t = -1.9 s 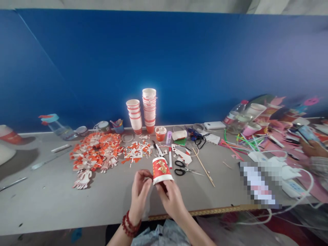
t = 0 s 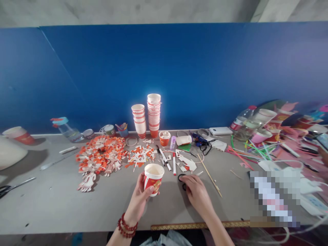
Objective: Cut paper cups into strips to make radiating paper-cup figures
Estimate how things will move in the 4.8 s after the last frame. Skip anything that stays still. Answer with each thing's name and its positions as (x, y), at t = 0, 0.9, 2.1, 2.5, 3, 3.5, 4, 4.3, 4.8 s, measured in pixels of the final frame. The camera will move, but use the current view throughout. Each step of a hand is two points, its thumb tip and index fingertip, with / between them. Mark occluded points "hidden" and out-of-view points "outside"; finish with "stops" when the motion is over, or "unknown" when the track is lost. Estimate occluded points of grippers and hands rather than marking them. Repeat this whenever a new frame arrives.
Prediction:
red and white paper cup: (153, 180) (148, 176) (149, 181) (151, 184) (160, 182) (157, 184) (152, 180) (149, 178) (152, 184)
black-handled scissors: (189, 180) (195, 190) (213, 202) (191, 200) (179, 186) (178, 192) (177, 198) (172, 218) (167, 211)
left hand: (152, 185)/(149, 172) (146, 180)/(145, 170) (142, 177)/(144, 170) (144, 177)/(144, 167) (150, 185)/(147, 163) (145, 177)/(148, 164) (149, 179)/(141, 161) (147, 176)/(139, 159) (151, 182)/(144, 162)
right hand: (191, 187)/(179, 180) (192, 190)/(194, 190) (215, 205)/(216, 210) (198, 209)/(189, 202) (167, 191)/(171, 185) unknown

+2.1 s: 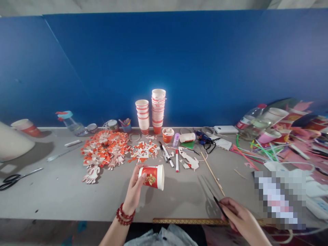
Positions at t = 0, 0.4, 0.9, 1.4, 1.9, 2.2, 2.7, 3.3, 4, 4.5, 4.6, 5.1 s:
red and white paper cup: (152, 177) (154, 180) (163, 178) (160, 180) (155, 176) (152, 174) (155, 180) (154, 180) (153, 180) (155, 183) (154, 183) (156, 186)
black-handled scissors: (216, 200) (194, 197) (183, 183) (182, 189) (181, 195) (175, 214) (171, 207) stops
left hand: (145, 172)/(147, 166) (147, 173)/(147, 163) (154, 181)/(150, 159) (149, 173)/(151, 160) (152, 175)/(144, 157) (150, 172)/(142, 154) (154, 178)/(148, 158) (154, 178)/(147, 159) (152, 177)/(149, 162) (155, 180)/(151, 162) (154, 180)/(151, 163) (158, 185)/(154, 164)
right hand: (217, 203)/(218, 208) (201, 206)/(191, 199) (170, 188)/(174, 182) unknown

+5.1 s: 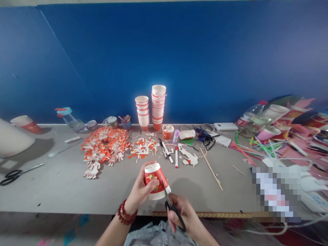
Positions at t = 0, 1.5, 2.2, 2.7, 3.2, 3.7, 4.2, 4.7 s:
red and white paper cup: (156, 181) (154, 183) (153, 181) (153, 185) (151, 175) stops
black-handled scissors: (169, 201) (169, 201) (171, 200) (171, 200) (164, 207) (163, 205) stops
left hand: (158, 180)/(154, 160) (158, 185)/(155, 165) (156, 185)/(154, 164) (147, 175)/(155, 161) (141, 166)/(144, 155) (145, 169)/(146, 158) (146, 168)/(148, 160) (146, 168)/(147, 162)
right hand: (169, 213)/(170, 213) (170, 213)/(172, 215) (171, 211)/(175, 214) (173, 209)/(171, 213) (163, 224)/(167, 218) (162, 218)/(166, 213) (159, 215)/(168, 212) (159, 215)/(170, 213)

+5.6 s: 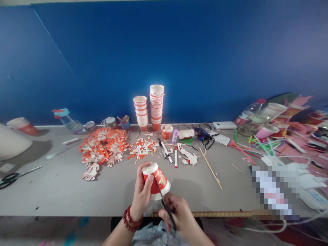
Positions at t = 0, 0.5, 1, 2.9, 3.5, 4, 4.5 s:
red and white paper cup: (156, 181) (155, 182) (154, 181) (157, 184) (159, 183) (161, 182) (162, 175)
black-handled scissors: (163, 202) (164, 202) (165, 203) hidden (178, 186) stops
left hand: (150, 173)/(150, 165) (151, 175)/(150, 167) (150, 175)/(150, 166) (148, 174)/(153, 164) (153, 200)/(148, 164) (163, 203)/(150, 169) (155, 188)/(149, 169)

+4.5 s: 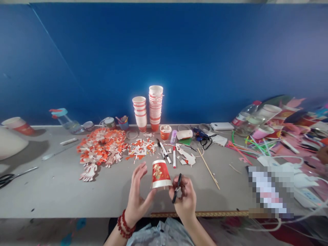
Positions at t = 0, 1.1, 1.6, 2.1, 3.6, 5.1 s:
red and white paper cup: (161, 175) (149, 176) (151, 180) (151, 179) (153, 182) (155, 186)
black-handled scissors: (178, 187) (171, 213) (168, 207) stops
left hand: (153, 188)/(148, 170) (144, 169)/(143, 158) (147, 173)/(148, 164) (148, 173)/(148, 164) (149, 175)/(149, 164) (154, 180)/(154, 169)
right hand: (171, 187)/(175, 182) (175, 226)/(172, 228) (168, 218)/(167, 220) (167, 218)/(168, 220) (165, 220)/(169, 221) (163, 216)/(170, 220)

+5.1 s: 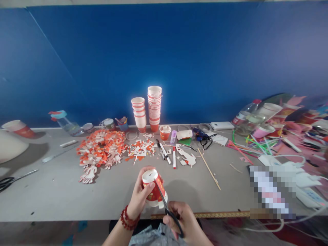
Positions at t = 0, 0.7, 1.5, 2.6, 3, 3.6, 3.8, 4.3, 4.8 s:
red and white paper cup: (154, 187) (147, 183) (149, 185) stops
left hand: (154, 182)/(154, 170) (140, 178)/(144, 166) (142, 181)/(146, 168) (143, 180)/(147, 169) stops
right hand: (163, 218)/(170, 222) (168, 228)/(171, 234) stops

